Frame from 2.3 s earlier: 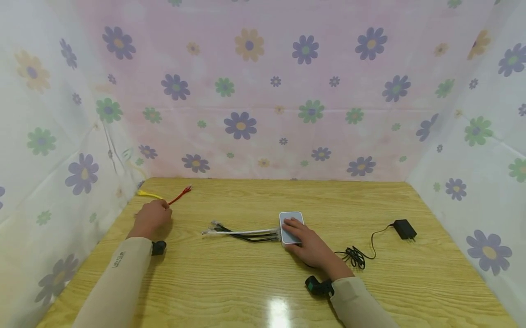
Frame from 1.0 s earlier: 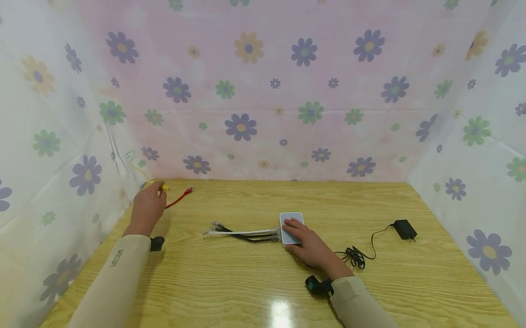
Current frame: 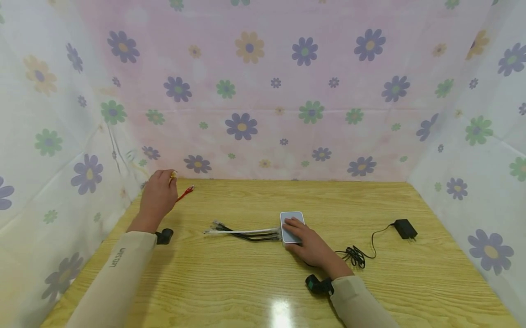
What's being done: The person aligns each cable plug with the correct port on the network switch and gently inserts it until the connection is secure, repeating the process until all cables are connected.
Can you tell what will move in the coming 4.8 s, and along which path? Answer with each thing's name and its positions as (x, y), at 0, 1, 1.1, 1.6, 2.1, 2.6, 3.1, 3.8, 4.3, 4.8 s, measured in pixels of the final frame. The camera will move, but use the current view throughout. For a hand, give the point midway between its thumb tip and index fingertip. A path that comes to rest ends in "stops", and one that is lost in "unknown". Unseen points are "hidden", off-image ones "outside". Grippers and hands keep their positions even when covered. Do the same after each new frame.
yellow network cable: (172, 176) (203, 189) (207, 189) (188, 213) (198, 212) (196, 224) (205, 218) (219, 210) (228, 211) (230, 218)
left hand: (170, 177) (205, 188) (208, 189) (218, 195) (226, 199) (230, 199) (238, 202) (248, 207) (254, 211) (259, 214)

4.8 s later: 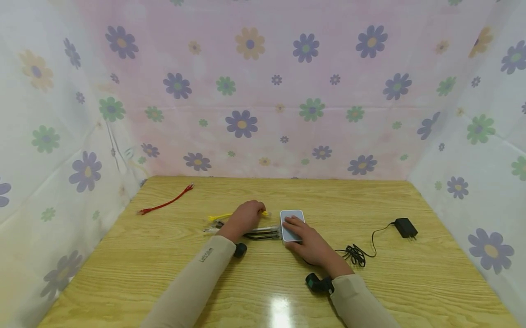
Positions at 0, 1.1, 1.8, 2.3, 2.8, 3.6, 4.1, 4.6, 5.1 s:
yellow network cable: (229, 216) (228, 229) (271, 221) stops
left hand: (259, 212) (262, 217) (266, 221) stops

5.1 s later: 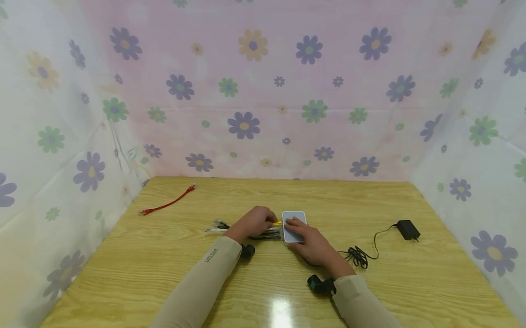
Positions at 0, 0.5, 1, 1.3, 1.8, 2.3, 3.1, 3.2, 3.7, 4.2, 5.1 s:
yellow network cable: (275, 223) (276, 223) (273, 224) (266, 224) (251, 227) stops
left hand: (271, 223) (271, 223) (267, 224) (259, 223) (246, 221) (228, 213) (204, 206) (201, 205) (191, 202) (186, 199) (185, 197)

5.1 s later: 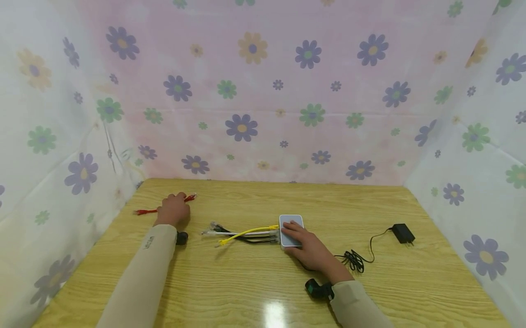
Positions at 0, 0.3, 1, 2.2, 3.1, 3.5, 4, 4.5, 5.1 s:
red network cable: (165, 208) (167, 208) (169, 209) (187, 210) (213, 207) (227, 209) (235, 216) (241, 216) (248, 213)
left hand: (180, 200) (183, 201) (184, 205) (204, 202) (220, 205) (226, 209) (232, 217) (239, 218) (245, 216)

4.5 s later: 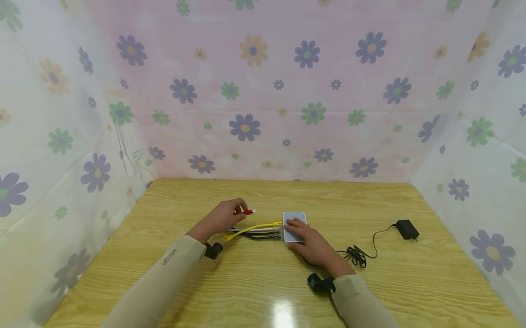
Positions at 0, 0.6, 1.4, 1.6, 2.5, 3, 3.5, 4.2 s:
red network cable: (244, 212) (251, 210) (259, 208) (261, 209) (243, 209) (247, 214) (249, 217) (251, 218)
left hand: (243, 215) (249, 212) (254, 211) (256, 212) (259, 212) (264, 216) (267, 220) (267, 221)

